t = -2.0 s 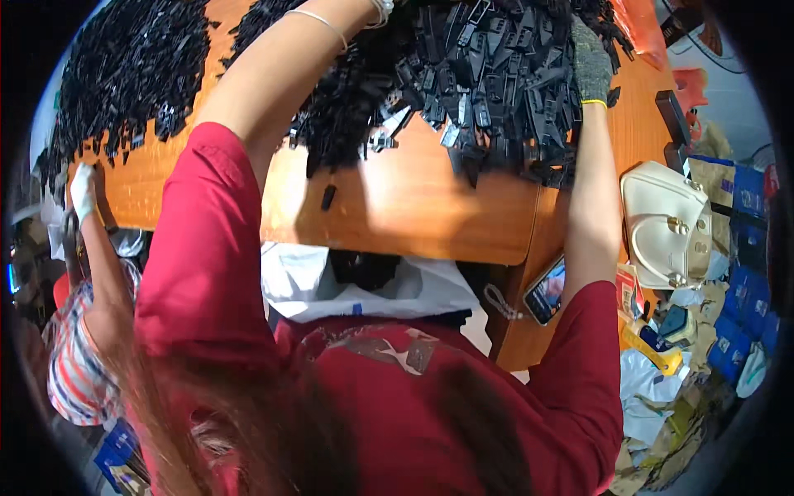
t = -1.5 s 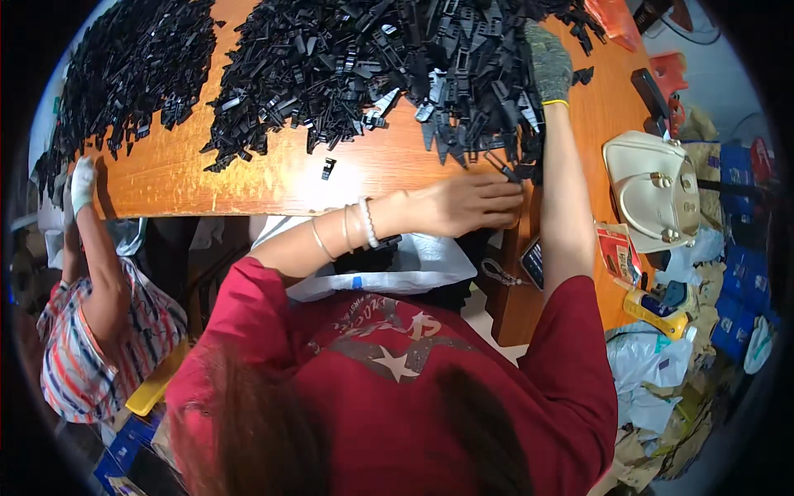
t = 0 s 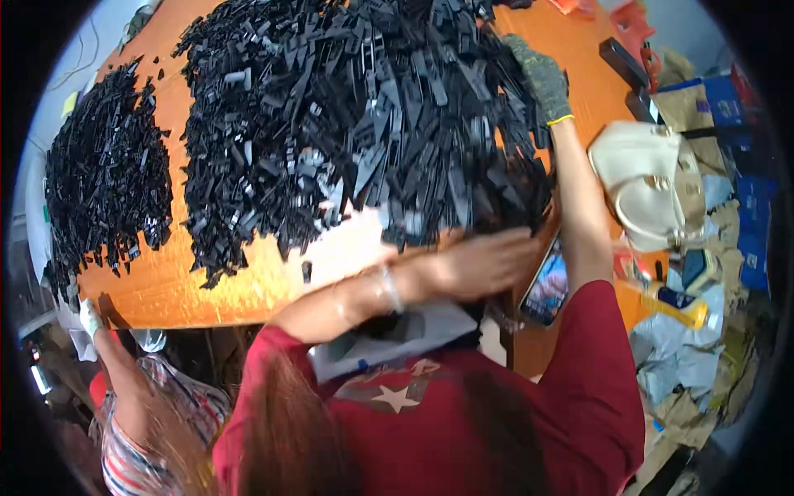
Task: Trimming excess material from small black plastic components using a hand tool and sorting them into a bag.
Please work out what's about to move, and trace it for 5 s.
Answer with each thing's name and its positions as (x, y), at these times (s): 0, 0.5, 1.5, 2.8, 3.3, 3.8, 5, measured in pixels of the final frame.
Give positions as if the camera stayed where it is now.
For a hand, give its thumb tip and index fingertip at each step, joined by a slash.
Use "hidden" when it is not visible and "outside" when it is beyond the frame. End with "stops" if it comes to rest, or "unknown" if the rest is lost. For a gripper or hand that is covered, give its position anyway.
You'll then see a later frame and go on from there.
pile of long black plastic parts: (447, 124) (408, 150) (438, 189) (398, 214) (393, 256) stops
left hand: (493, 282)/(522, 266) (491, 263)/(502, 248) (477, 284)/(493, 273) (479, 290)/(484, 273) (472, 296)/(483, 286) (290, 243)/(286, 235) (298, 195)/(286, 175)
right hand: (518, 59)/(501, 35) (486, 72)/(469, 48) (512, 133)/(516, 116) (494, 174)/(498, 155) (505, 197)/(512, 190) (424, 281)/(417, 271) (369, 308)/(356, 292)

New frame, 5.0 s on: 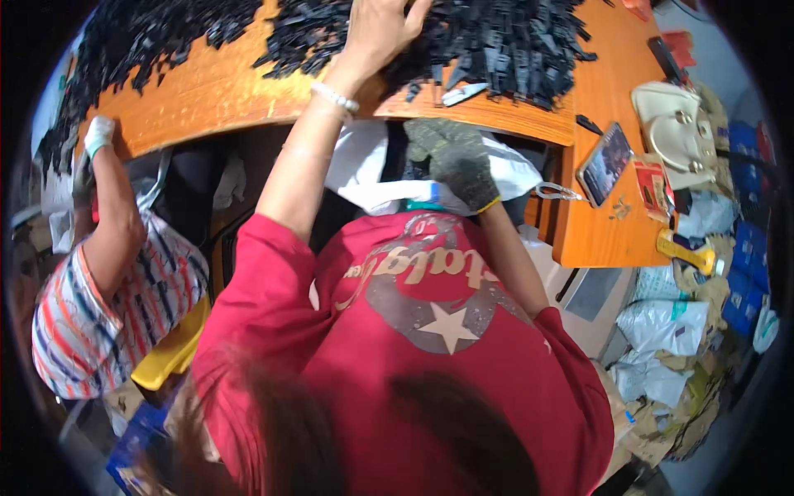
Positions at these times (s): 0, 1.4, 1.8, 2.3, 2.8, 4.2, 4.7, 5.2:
long black forked plastic part: hidden (475, 128) (465, 132) (454, 139) (455, 139) (458, 141) (465, 139) (480, 124)
left hand: outside (455, 150)/(456, 130) (429, 153)/(422, 142) (427, 155)/(416, 156) (429, 157)/(419, 155) (433, 158)/(425, 156) (430, 155)/(424, 152) (410, 108)/(408, 100)
right hand: (427, 156)/(419, 137) (445, 155)/(440, 130) (439, 152)/(436, 128) (438, 153)/(438, 121) (437, 150)/(439, 120) (441, 152)/(444, 122) (447, 148)/(450, 119) (478, 146)/(468, 121)

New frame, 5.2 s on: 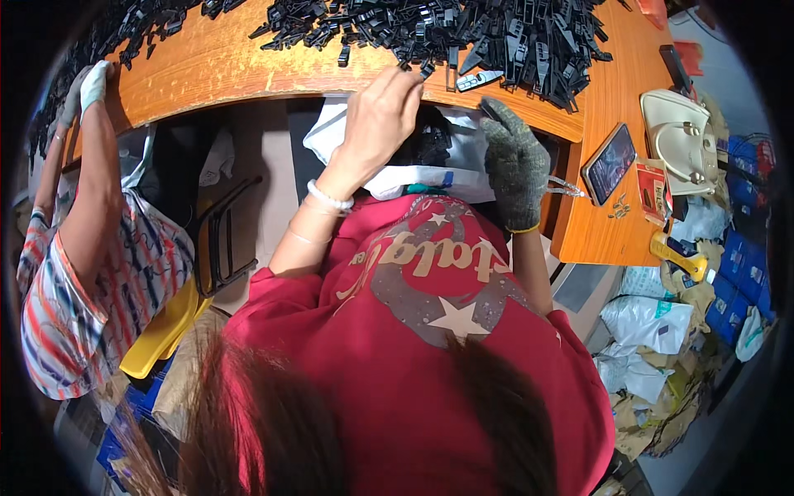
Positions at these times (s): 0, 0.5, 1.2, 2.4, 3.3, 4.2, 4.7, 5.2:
long black forked plastic part: (493, 113) (495, 113) (479, 105) (470, 107) (507, 131) hidden hidden hidden
long black forked plastic part: (479, 79) (479, 79) (479, 79) (479, 79) (479, 79) (479, 79) (489, 84) (493, 93)
small black plastic clip: (426, 71) (444, 90) (453, 97) (463, 104) (473, 121) hidden hidden hidden
left hand: (420, 89)/(419, 81) (440, 94)/(442, 80) (448, 100)/(448, 88) (458, 113)/(467, 97) (455, 105)/(475, 112) (444, 99)/(438, 109) (482, 94)/(468, 87) (476, 121)/(480, 107)
right hand: (488, 134)/(480, 108) (485, 132)/(489, 109) (481, 122)/(482, 96) (482, 115)/(487, 112) (516, 149)/(513, 121) (505, 143)/(500, 122) (497, 138)/(494, 117) (487, 129)/(484, 101)

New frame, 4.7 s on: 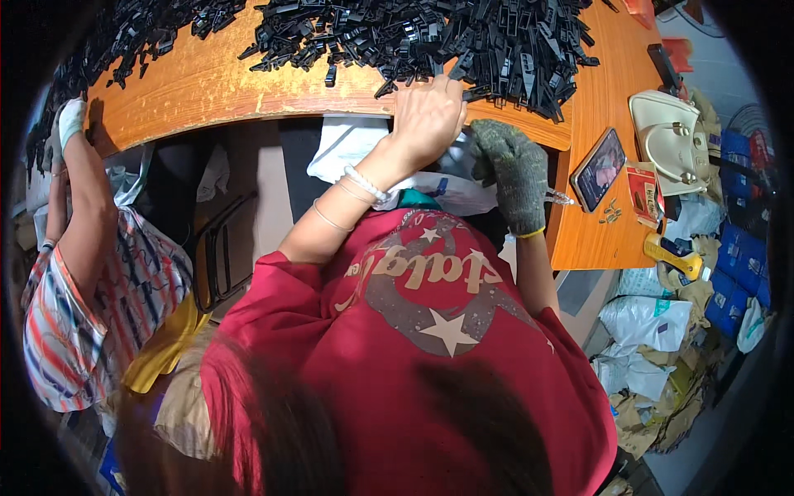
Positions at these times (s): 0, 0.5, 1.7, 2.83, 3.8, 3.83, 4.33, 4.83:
long black forked plastic part: (471, 94) (476, 103) (458, 110) (455, 112) (454, 113) (456, 113) (454, 123) (452, 122)
small black plastic clip: hidden hidden (412, 95) (427, 106) (432, 110) (435, 110) (443, 121) (443, 119)
left hand: (466, 105)/(451, 98) (460, 133)/(463, 119) (408, 100)/(403, 89) (419, 109)/(419, 98) (424, 113)/(427, 100) (426, 113)/(428, 101) (432, 127)/(435, 113) (433, 126)/(436, 115)
right hand: (482, 149)/(478, 128) (471, 140)/(468, 112) (470, 129)/(468, 117) (468, 135)/(459, 112) (465, 122)/(464, 102) (463, 121)/(464, 102) (456, 131)/(460, 124) (447, 136)/(460, 121)

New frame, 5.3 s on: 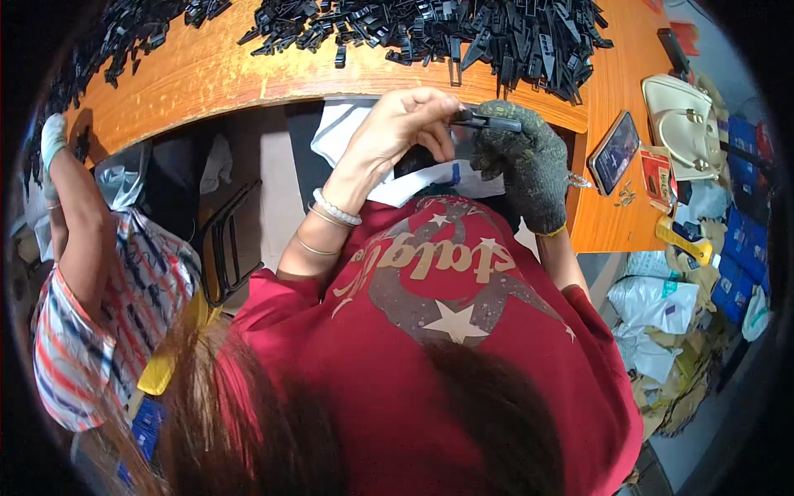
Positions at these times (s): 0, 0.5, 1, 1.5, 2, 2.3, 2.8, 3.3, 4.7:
long black forked plastic part: (455, 60) (455, 60) (486, 106) (474, 103) (480, 96) (476, 97) (461, 91) (500, 112) hidden
small black plastic clip: hidden hidden hidden hidden (455, 86) (457, 89) (452, 90) (462, 106) hidden
left hand: (453, 100)/(461, 116) (468, 86)/(431, 86) (459, 111)/(441, 105) (457, 34)/(453, 25) (447, 86)/(450, 77) (449, 87)/(454, 68) (457, 93)/(451, 78) (454, 97)/(458, 82) (420, 57)/(414, 44)
right hand: (495, 134)/(486, 115) (493, 137)/(486, 121) (479, 115)/(488, 83) (483, 134)/(474, 115) (498, 122)/(490, 102) (495, 115)/(487, 98) (474, 104)/(481, 95) (502, 123)/(499, 98) (493, 121)/(488, 105)

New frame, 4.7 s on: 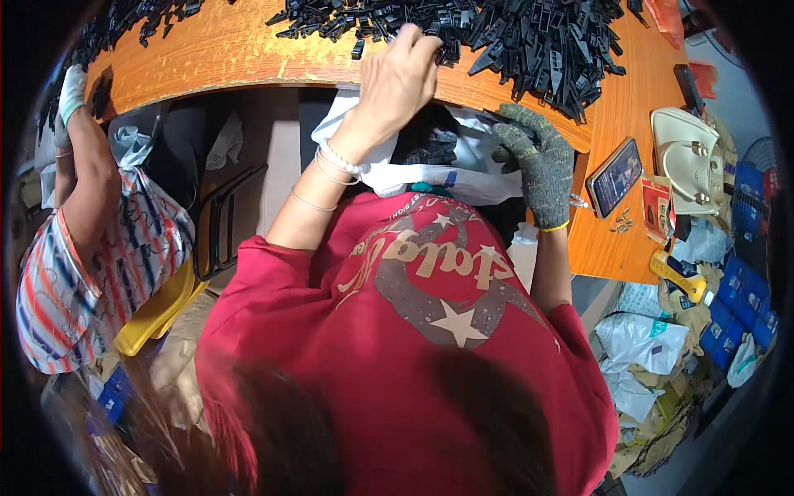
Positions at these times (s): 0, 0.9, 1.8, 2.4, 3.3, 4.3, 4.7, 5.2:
long black forked plastic part: (495, 118) (498, 108) (481, 97) (456, 93) (512, 126) hidden hidden hidden
long black forked plastic part: hidden hidden hidden hidden hidden (482, 112) (496, 112) (499, 110)
small black plastic clip: hidden hidden (464, 90) (474, 102) (491, 122) hidden hidden hidden
left hand: (443, 64)/(439, 51) (458, 94)/(467, 84) (462, 91)/(469, 72) (454, 107)/(456, 84) (489, 110)/(490, 117) (476, 121)/(468, 111) (456, 81)/(448, 72) (464, 96)/(467, 83)
right hand: (505, 133)/(502, 118) (503, 122)/(504, 106) (484, 112)/(490, 96) (469, 113)/(472, 105) (511, 135)/(500, 119) (496, 124)/(485, 109) (492, 124)/(490, 105) (500, 131)/(497, 112)

